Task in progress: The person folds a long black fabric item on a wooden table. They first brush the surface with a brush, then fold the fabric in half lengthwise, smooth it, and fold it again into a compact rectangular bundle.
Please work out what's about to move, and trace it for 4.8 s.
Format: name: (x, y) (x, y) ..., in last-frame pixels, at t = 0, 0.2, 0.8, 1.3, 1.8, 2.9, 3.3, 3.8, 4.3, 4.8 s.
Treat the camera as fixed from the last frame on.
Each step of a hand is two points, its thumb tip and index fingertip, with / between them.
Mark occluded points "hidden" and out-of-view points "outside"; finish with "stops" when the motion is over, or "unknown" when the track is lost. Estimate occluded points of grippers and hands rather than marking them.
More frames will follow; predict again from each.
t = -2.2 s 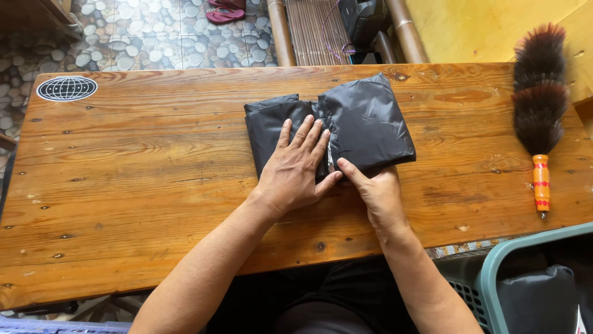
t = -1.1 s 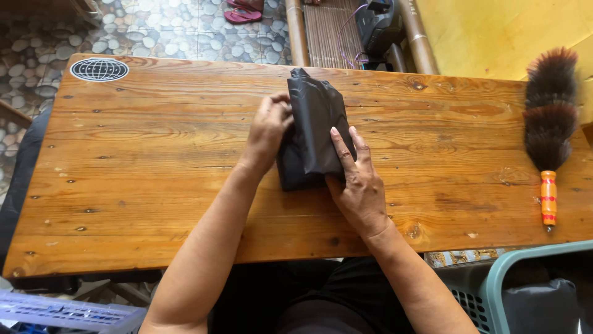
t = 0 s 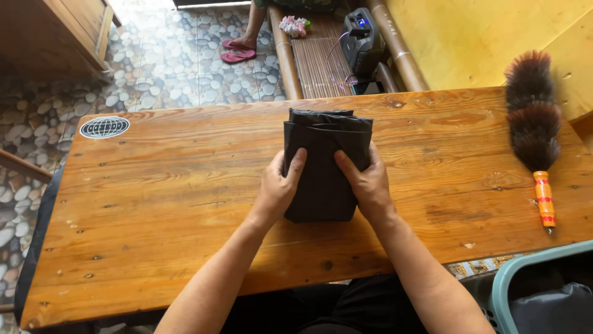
folded black fabric: (324, 167) (321, 165) (329, 167) (358, 141) (353, 143) (327, 179) stops
left hand: (305, 149)/(304, 158) (304, 146)/(298, 159) (305, 150)/(302, 164) (322, 187)/(318, 140) (310, 170)/(308, 142) (300, 150)/(298, 154) (300, 158)/(274, 159) (304, 191)/(286, 215) (306, 193)/(275, 184) (342, 184)/(298, 147)
right hand: (332, 151)/(345, 144) (330, 148)/(341, 148) (332, 156)/(350, 159) (376, 126)/(372, 145) (375, 131)/(368, 144) (324, 154)/(329, 126) (304, 155)/(309, 144) stops

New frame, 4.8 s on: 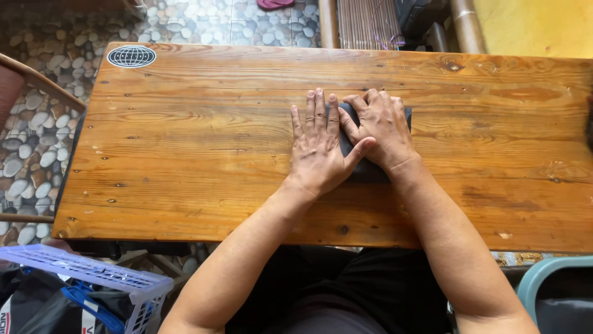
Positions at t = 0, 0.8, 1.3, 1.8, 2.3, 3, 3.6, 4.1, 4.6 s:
folded black fabric: (358, 142) (360, 143) (368, 130) (383, 112) (379, 112) (384, 119) (387, 118) (392, 117) (380, 131)
left hand: (375, 146)/(332, 99) (351, 132)/(301, 95) (352, 104)/(338, 81) (360, 132)/(350, 101) (357, 128)/(350, 115) (359, 130)/(352, 123) (364, 129)/(335, 112) (355, 129)/(333, 128) (355, 125)/(343, 134)
right hand: (336, 114)/(345, 101) (339, 114)/(352, 101) (353, 92)/(362, 70) (404, 69)/(398, 74) (398, 72)/(399, 88) (386, 89)/(390, 87) (394, 78)/(405, 96) (400, 74)/(410, 94) (394, 77)/(388, 98)

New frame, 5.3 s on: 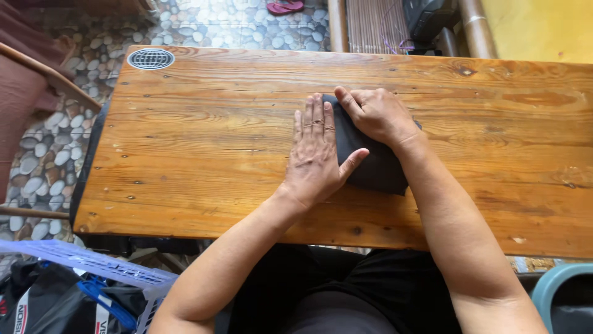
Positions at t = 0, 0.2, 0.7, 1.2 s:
folded black fabric: (367, 146) (361, 150) (349, 156) (346, 156)
left hand: (369, 153)/(327, 107) (363, 150)/(321, 111) (325, 116)/(327, 124) (313, 118)/(317, 128)
right hand: (337, 87)/(353, 113) (325, 98)/(343, 119) (330, 105)/(345, 121) (321, 112)/(332, 120)

